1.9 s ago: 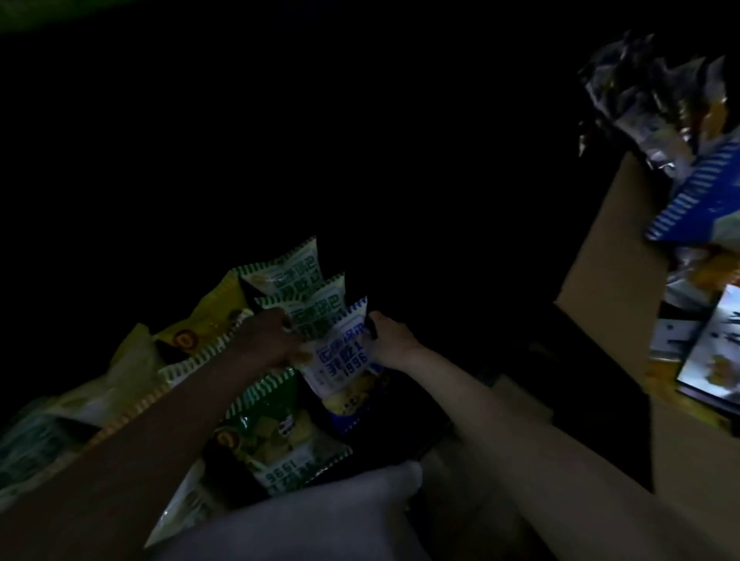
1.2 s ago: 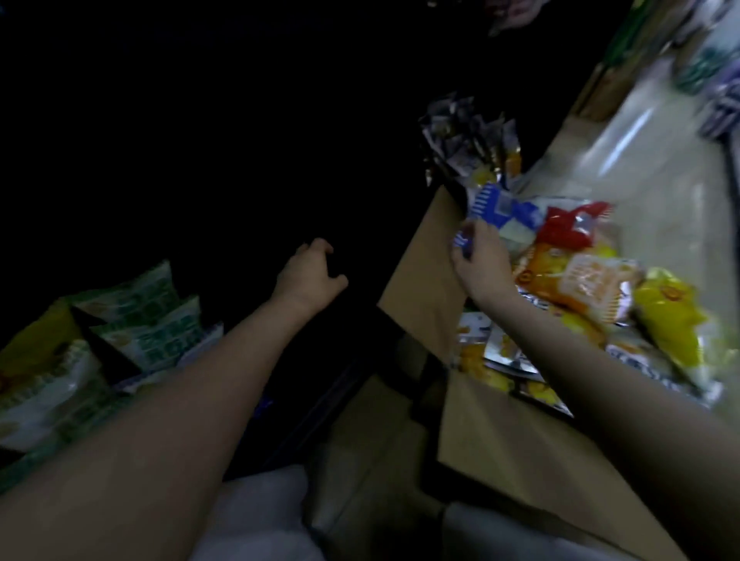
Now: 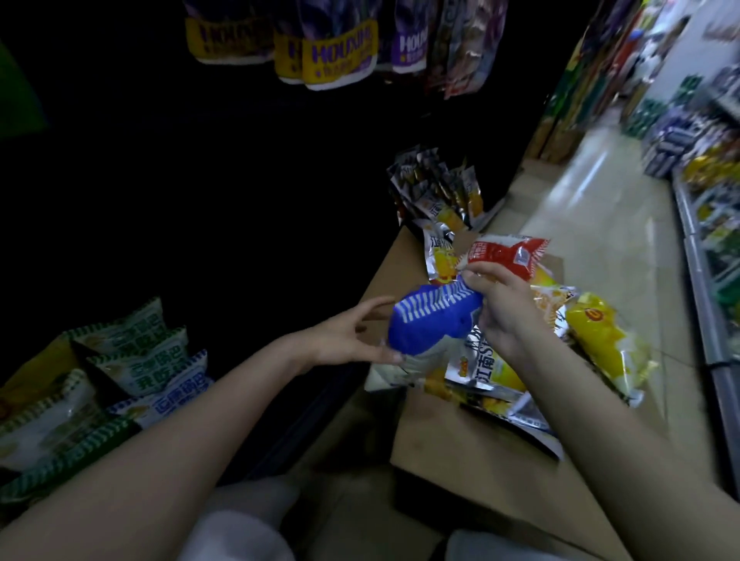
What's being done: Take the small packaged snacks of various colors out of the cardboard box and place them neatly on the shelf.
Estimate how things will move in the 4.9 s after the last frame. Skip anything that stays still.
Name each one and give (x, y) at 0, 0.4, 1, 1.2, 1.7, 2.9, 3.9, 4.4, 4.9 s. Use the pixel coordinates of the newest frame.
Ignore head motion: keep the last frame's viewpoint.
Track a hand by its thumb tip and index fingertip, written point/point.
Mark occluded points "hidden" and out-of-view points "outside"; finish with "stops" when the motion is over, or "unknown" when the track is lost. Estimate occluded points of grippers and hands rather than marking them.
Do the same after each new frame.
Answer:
blue and white snack bag: (425, 330) (404, 337) (337, 309) (283, 304) (207, 433) (201, 428) stops
orange snack bag: (553, 303) (553, 303) (553, 303) (553, 303) (553, 303) (553, 303) (497, 308) (417, 276) (244, 327)
left hand: (401, 360)/(394, 298) (380, 383)/(384, 313) (298, 335)/(266, 267) (251, 345)/(249, 307) (189, 435)/(204, 375) (400, 330)/(398, 317) (439, 319)/(438, 301) (420, 266)/(394, 257) (230, 321)/(206, 295)
right hand: (461, 273)/(461, 267) (442, 262)/(438, 252) (368, 302)/(375, 284) (323, 302)/(317, 297) (208, 417)/(235, 366) (491, 378)/(497, 375) (506, 333)/(526, 297) (417, 308)/(445, 261) (238, 332)/(250, 242)

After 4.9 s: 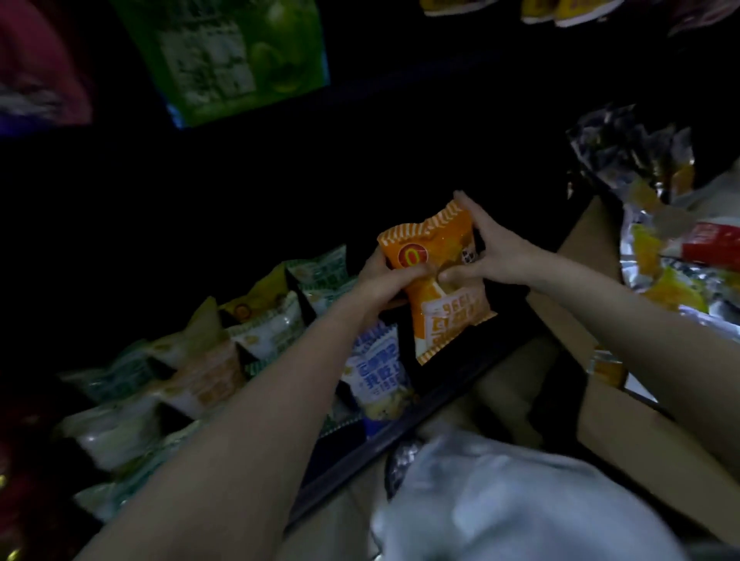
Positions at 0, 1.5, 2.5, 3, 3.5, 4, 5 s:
orange snack bag: (437, 278) (254, 441) (135, 494) stops
red snack bag: (708, 241) (708, 241) (708, 241) (708, 241) (708, 241) (729, 242) (271, 430)
left hand: (436, 268)/(409, 243) (263, 392)/(264, 353) (259, 375)/(244, 347) (426, 310)/(422, 284) (635, 297)/(629, 277) (611, 287)/(613, 269) (268, 478)/(258, 376)
right hand: (442, 279)/(458, 195) (332, 432)/(301, 379) (337, 418)/(309, 361) (555, 334)/(574, 291) (721, 328)/outside outside (274, 452)/(269, 359)

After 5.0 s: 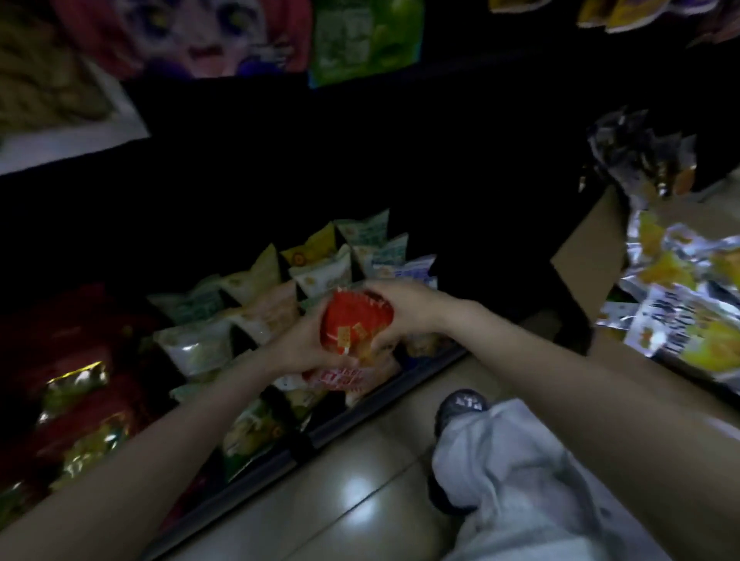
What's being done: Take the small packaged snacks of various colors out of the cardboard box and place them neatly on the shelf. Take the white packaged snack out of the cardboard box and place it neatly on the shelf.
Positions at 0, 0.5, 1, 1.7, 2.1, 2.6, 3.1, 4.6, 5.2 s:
red snack bag: (353, 338) (303, 384) (284, 386) (290, 397) stops
white and yellow snack pouch: (688, 330) (688, 330) (688, 330) (688, 330) (688, 330) (688, 330) (688, 330) (644, 262) (628, 255)
left hand: (363, 363)/(346, 295) (272, 376)/(258, 344) (271, 337)/(265, 322) (252, 360)/(248, 334) (255, 341)/(256, 318) (449, 263)/(450, 243) (611, 327)/(591, 279) (650, 259)/(637, 266) (632, 252)/(629, 263)
right hand: (362, 349)/(353, 283) (326, 386)/(303, 343) (314, 386)/(285, 344) (311, 381)/(287, 352) (334, 370)/(317, 326) (565, 280)/(575, 248) (652, 344)/(665, 301) (700, 360)/(727, 328) outside

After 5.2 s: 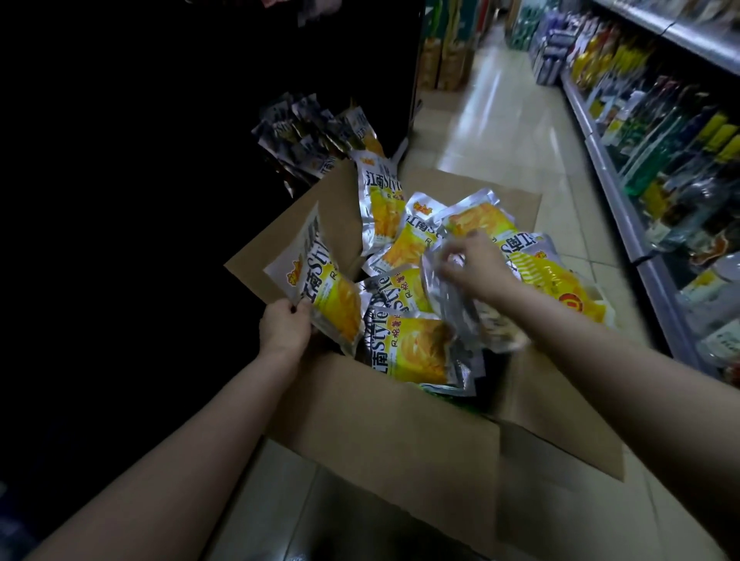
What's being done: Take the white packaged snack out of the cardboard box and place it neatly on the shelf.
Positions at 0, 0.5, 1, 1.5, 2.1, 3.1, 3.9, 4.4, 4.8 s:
yellow snack bag: (561, 289) (561, 289) (561, 289) (561, 289) (561, 289) (286, 273) hidden hidden hidden
white and yellow snack pouch: (320, 283) (316, 279) (319, 281) (341, 270) (376, 245) hidden hidden hidden hidden
white and yellow snack pouch: (462, 303) (404, 300) (390, 314) (440, 267) (424, 310) (403, 333) stops
left hand: (305, 294)/(312, 307) (293, 288)/(298, 307) (291, 289)/(297, 304) (315, 270)/(323, 287) (359, 272)/(369, 292) (354, 371)/(256, 270) unknown
right hand: (430, 263)/(433, 268) (428, 313)/(446, 309) (390, 314)/(403, 314) (482, 252)/(476, 253) (475, 275)/(465, 267) (301, 222)/(332, 188) unknown

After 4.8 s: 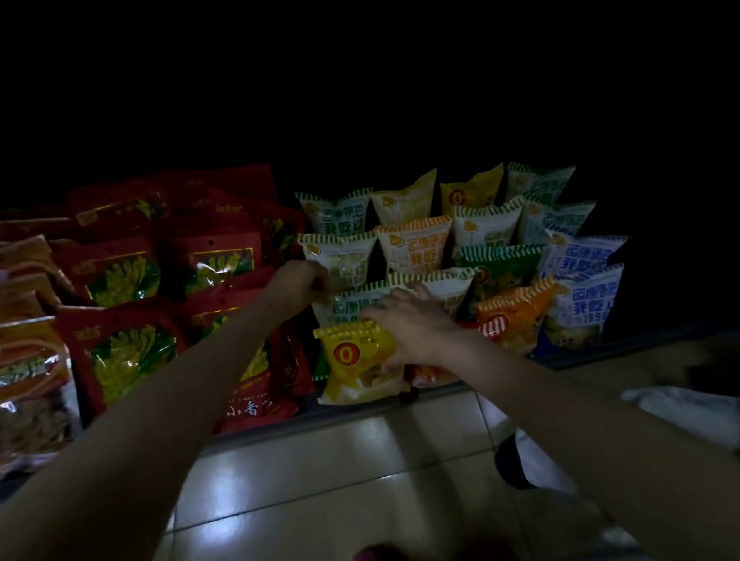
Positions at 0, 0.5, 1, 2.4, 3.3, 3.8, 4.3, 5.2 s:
yellow snack bag: (361, 363) (350, 351) (355, 363) hidden hidden hidden hidden hidden
left hand: (321, 299)/(320, 288) (309, 289)/(309, 275) (308, 284)/(307, 272) outside outside outside outside outside
right hand: (377, 368)/(355, 310) (374, 351)/(353, 309) (389, 344)/(373, 289) outside outside outside outside outside

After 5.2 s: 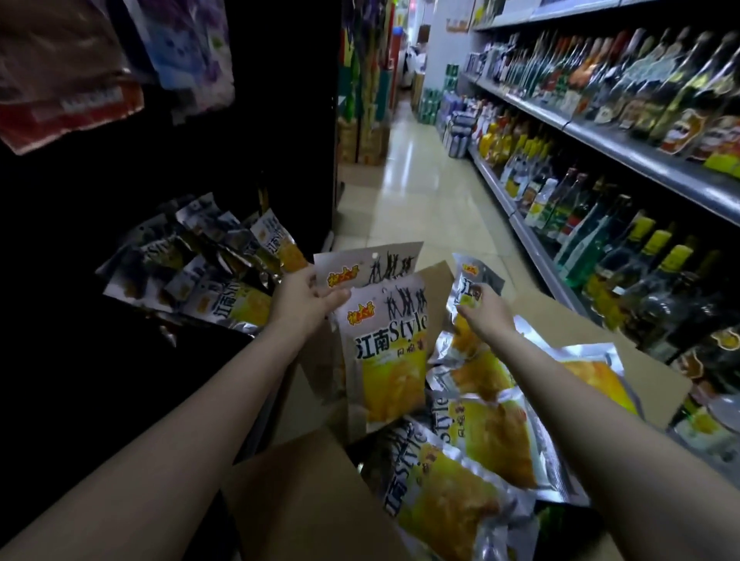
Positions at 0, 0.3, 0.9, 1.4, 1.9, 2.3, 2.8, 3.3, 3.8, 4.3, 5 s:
white and yellow snack pouch: (370, 272) (358, 269) (116, 237) (94, 291) (86, 299) (87, 299) (66, 302) (66, 302) (66, 302) hidden hidden
white and yellow snack pouch: (385, 353) (386, 342) (212, 313) (120, 344) (82, 370) (103, 361) (92, 321) (68, 319) (69, 318) hidden hidden
white and yellow snack pouch: (468, 307) (468, 304) (207, 213) (189, 327) (133, 343) (154, 341) (154, 340) (133, 339) (131, 352) (169, 375) hidden
white and yellow snack pouch: (595, 382) (595, 382) (595, 382) (595, 382) (595, 382) (595, 382) (595, 382) (595, 382) (595, 382) (595, 382) (551, 404)
left hand: (348, 293)/(341, 274) (336, 288)/(330, 278) (122, 258)/(115, 255) (86, 301)/(73, 303) (38, 352)/(0, 355) (94, 376)/(86, 372) (98, 358)/(76, 353) (91, 371)/(61, 349) (133, 347)/(104, 316) (452, 409)/(446, 365) (492, 423)/(513, 417)
right hand: (458, 304)/(473, 288) (455, 296)/(483, 291) (225, 231)/(211, 212) (183, 318)/(187, 293) (125, 370)/(134, 330) (163, 354)/(158, 312) (140, 378)/(151, 335) (152, 376)/(148, 334) (215, 335)/(211, 295) (540, 447)/(559, 397) (614, 419)/(643, 403)

